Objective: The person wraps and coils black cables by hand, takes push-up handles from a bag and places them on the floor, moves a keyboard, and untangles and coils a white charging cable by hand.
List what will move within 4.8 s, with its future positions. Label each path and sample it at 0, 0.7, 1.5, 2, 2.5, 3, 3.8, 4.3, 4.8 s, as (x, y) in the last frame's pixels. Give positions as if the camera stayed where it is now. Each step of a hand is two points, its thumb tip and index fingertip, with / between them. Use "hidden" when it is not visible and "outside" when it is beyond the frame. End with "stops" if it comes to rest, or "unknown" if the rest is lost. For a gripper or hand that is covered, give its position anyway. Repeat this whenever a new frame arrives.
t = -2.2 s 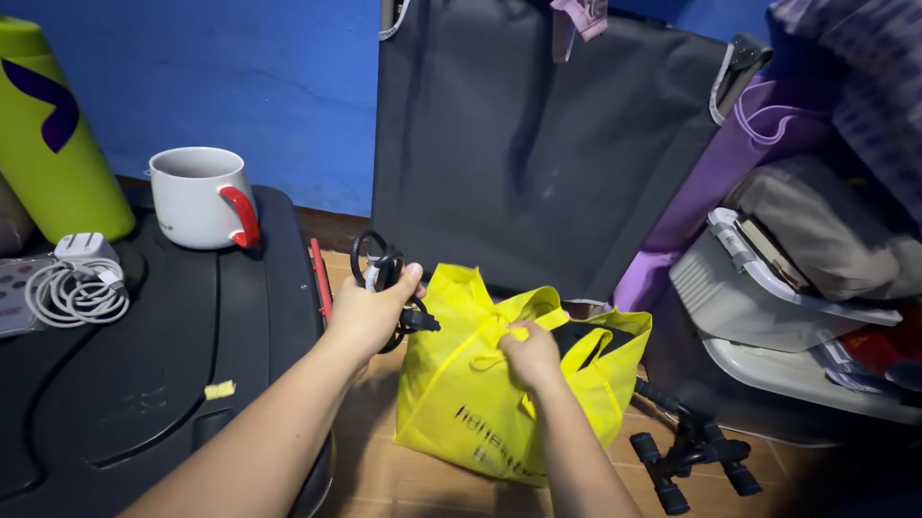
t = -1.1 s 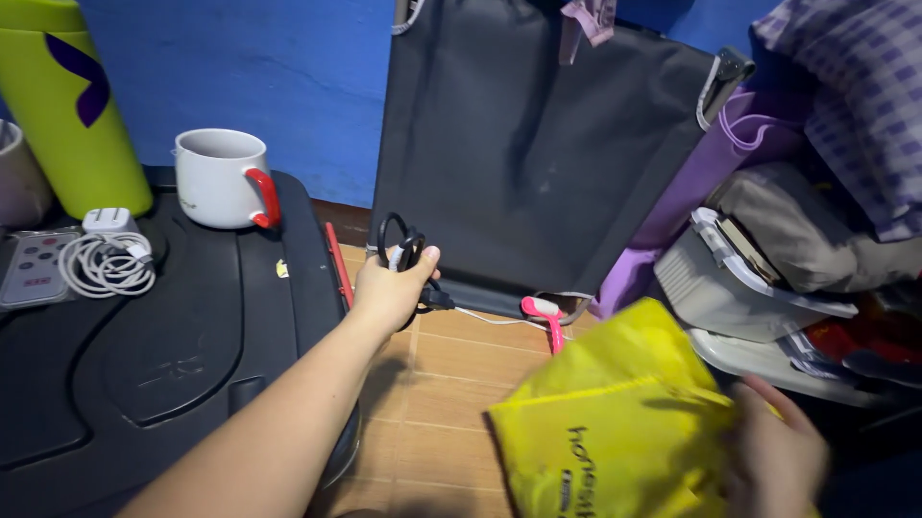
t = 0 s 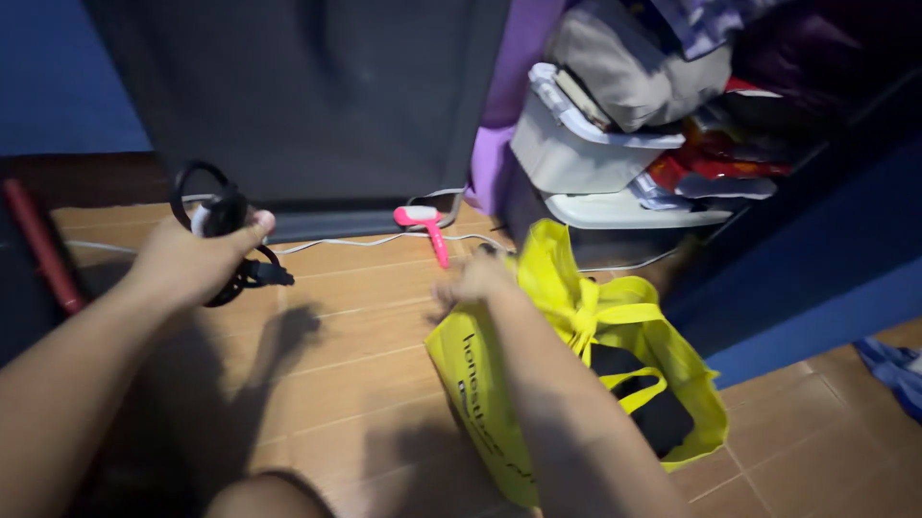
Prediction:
yellow tote bag: (576, 374) (629, 423) (547, 350) (547, 350) (547, 350) (547, 350) (547, 350) (547, 350) hidden
black power cord with white label: (220, 230) (249, 234) (214, 252) (198, 230) (226, 219) (220, 215) (214, 225) (210, 221) (241, 224)
black push-up handle: (533, 274) (533, 274) (533, 274) (520, 264) (434, 280) (315, 313) (330, 333) stops
black push-up handle: (599, 304) (599, 304) (599, 304) (599, 304) (599, 304) (599, 304) (601, 306) (480, 281) (355, 292)
left hand: (271, 225)/(257, 232) (295, 234)/(272, 245) (274, 248)/(259, 267) (250, 221)/(245, 237) (274, 218)/(266, 235) (262, 219)/(256, 225) (265, 227)/(254, 245) (258, 224)/(246, 239) (274, 233)/(260, 234)
right hand: (438, 295)/(454, 264) (533, 388)/(544, 344) (546, 331)/(553, 316) (523, 287)/(538, 252) (429, 288)/(450, 289) (306, 317)/(326, 319) (589, 326)/(615, 309) (491, 290)/(496, 258) (387, 318)/(382, 275)

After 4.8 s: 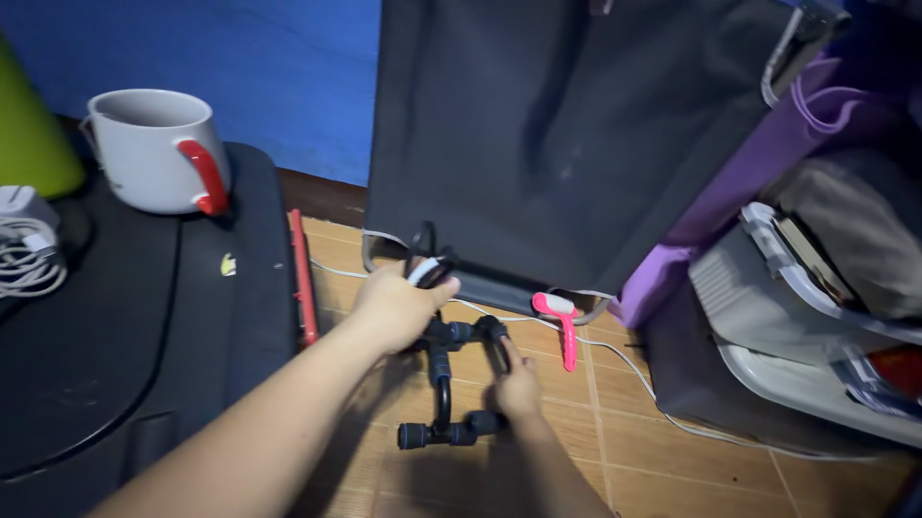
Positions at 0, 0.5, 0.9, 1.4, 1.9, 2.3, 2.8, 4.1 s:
black power cord with white label: (428, 268) (430, 273) (428, 268) (431, 272) (423, 268) (429, 273) (429, 276) (168, 192)
black push-up handle: (439, 381) (439, 381) (435, 377) (430, 376) (386, 390) (402, 380) stops
black push-up handle: (497, 363) (503, 387) (505, 396) (505, 396) (505, 396) (505, 396) (502, 383) (482, 410)
left hand: (454, 286)/(438, 280) (452, 288)/(438, 287) (452, 286)/(439, 283) (454, 289)/(437, 284) (445, 290)/(427, 279) (447, 289)/(434, 284) (455, 295)/(438, 291) (254, 188)/(265, 199)
right hand: (497, 387)/(506, 340) (503, 396)/(512, 358) (419, 392)/(452, 354) (430, 396)/(455, 353) (385, 354)/(413, 336) (426, 370)/(439, 358) (503, 404)/(522, 372) (354, 317)/(370, 275)

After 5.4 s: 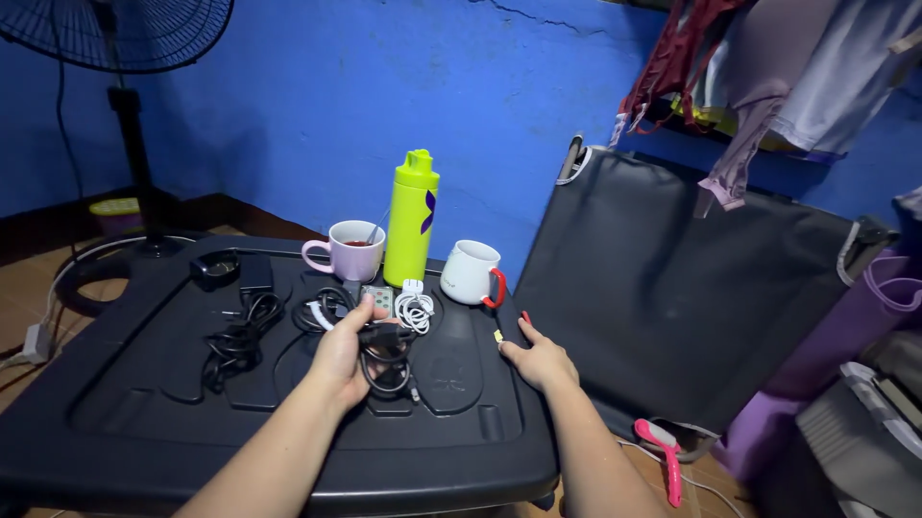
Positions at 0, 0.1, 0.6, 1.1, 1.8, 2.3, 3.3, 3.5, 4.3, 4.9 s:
black power cord with white label: (367, 342) (364, 342) (312, 300) (301, 279) (285, 288) (190, 303) (245, 286) (242, 289) (226, 302) (220, 295)
left hand: (366, 299)/(381, 314) (368, 300)/(383, 316) (330, 275)/(339, 285) (318, 265)/(342, 279) (291, 249)/(319, 268) (222, 308)/(213, 314) (274, 306)/(253, 305) (279, 307)/(244, 302) (211, 274)/(147, 270) (220, 361)/(213, 286)
right hand: (502, 348)/(525, 321) (502, 348)/(525, 321) (517, 314)/(525, 309) (308, 322)/(317, 294) (352, 280)/(318, 293) (348, 303)/(341, 307) (346, 323)/(340, 322) stops

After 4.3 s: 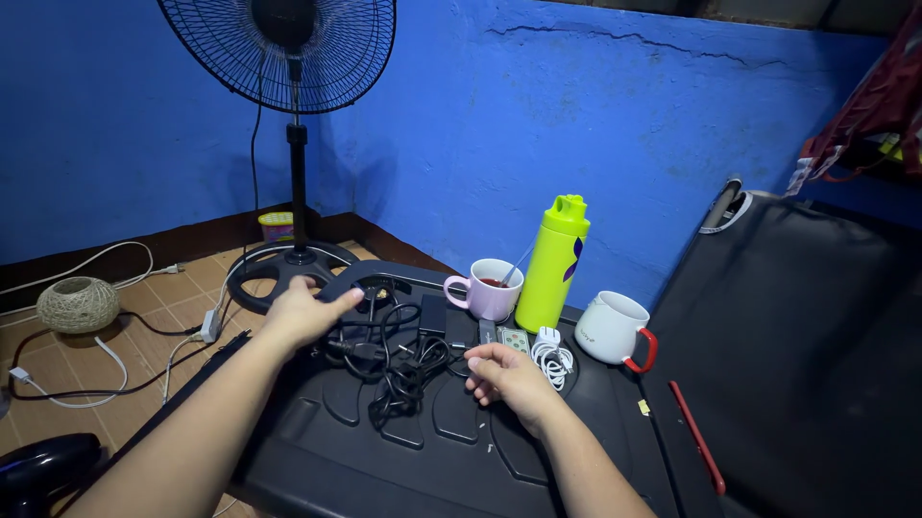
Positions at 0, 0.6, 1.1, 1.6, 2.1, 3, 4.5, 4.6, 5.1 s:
black keyboard: (202, 377) (202, 377) (202, 377) (202, 377) (202, 377) (202, 377) (107, 409) (89, 418) (26, 415)
left hand: (358, 296)/(307, 285) (364, 386)/(362, 310) (331, 387)/(331, 372) (350, 348)/(348, 323) (247, 310)/(260, 296) (125, 383)/(108, 373) (97, 459)/(103, 457) (66, 479)/(83, 475) outside
right hand: (474, 363)/(466, 360) (475, 362)/(467, 360) (479, 361)/(470, 358) (479, 359)/(471, 358) (463, 293)/(428, 291) (227, 288)/(210, 295) (180, 331)/(201, 307) (184, 329)/(200, 308) (200, 331)/(210, 317)

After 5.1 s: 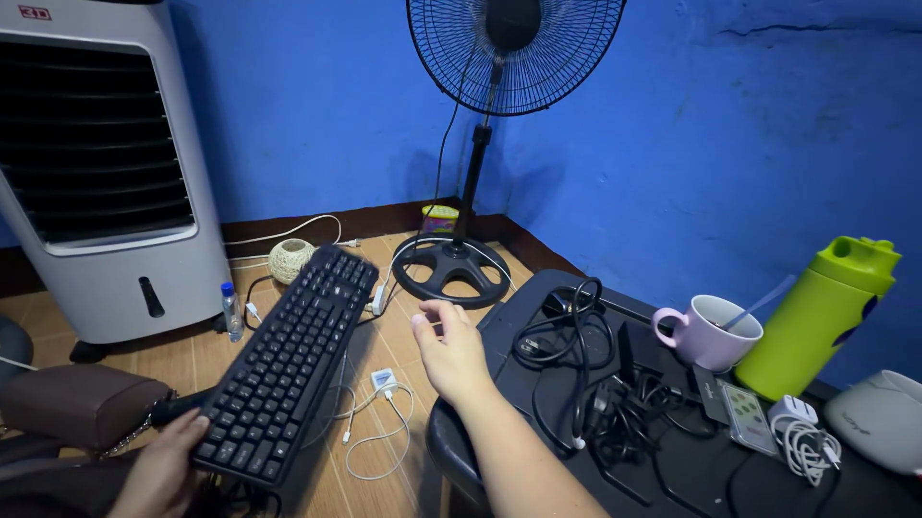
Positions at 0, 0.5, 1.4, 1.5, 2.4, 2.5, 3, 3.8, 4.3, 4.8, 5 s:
black keyboard: (288, 363) (307, 419) (341, 404) stops
white charging cable: (377, 435) (377, 435) (377, 435) (377, 435) (369, 337) (372, 329) (446, 226) (592, 221) (754, 384) (742, 425) (711, 437)
white USB charger block: (383, 380) (383, 380) (383, 380) (383, 380) (393, 371) (390, 372) (378, 387) (612, 350) (801, 436) (858, 427) (833, 441)
left hand: (204, 421)/(219, 410) (244, 470)/(245, 466) (376, 439)/(377, 409) (378, 443)/(375, 415) (361, 338)/(365, 354) (362, 321)/(366, 334) (418, 168)/(418, 195) (478, 210)/(479, 245) (716, 366)/(714, 395) (683, 488)/(661, 453) (713, 398)/(674, 334)
right hand: (417, 321)/(423, 307) (431, 304)/(424, 306) (422, 303)/(416, 306) (420, 302)/(416, 304) (434, 297)/(422, 295) (435, 299)/(423, 298) (388, 352)/(419, 305) (618, 332)/(622, 299) (798, 450)/(811, 398) (856, 441)/(859, 414) (842, 460)/(819, 423)

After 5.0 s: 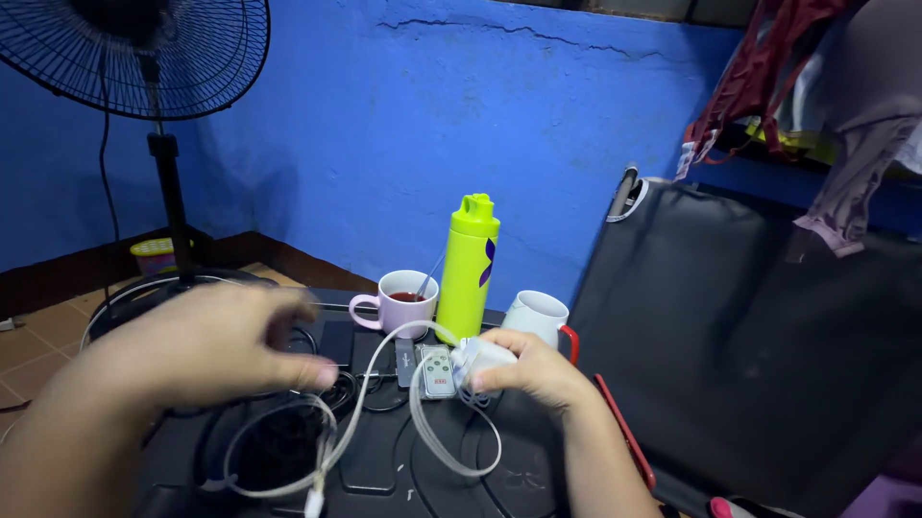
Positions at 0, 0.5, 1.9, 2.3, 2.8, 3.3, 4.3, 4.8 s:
white charging cable: (360, 417) (416, 428) (433, 458) (434, 458) (432, 460) (432, 459) (397, 398) (419, 371)
white USB charger block: (484, 363) (448, 356) (519, 330) (514, 334) (519, 350) (518, 362) stops
left hand: (336, 385)/(314, 330) (418, 372)/(428, 347) (432, 431)/(424, 426) (432, 431)/(424, 425) (430, 429)/(421, 423) (427, 421)/(417, 420) (404, 374)/(400, 372) (381, 326)/(409, 347)
right hand: (476, 380)/(469, 355) (454, 371)/(454, 343) (524, 332)/(538, 321) (515, 336)/(530, 327) (521, 353)/(530, 338) (523, 368)/(528, 348) (426, 360)/(417, 361) (441, 376)/(433, 361)

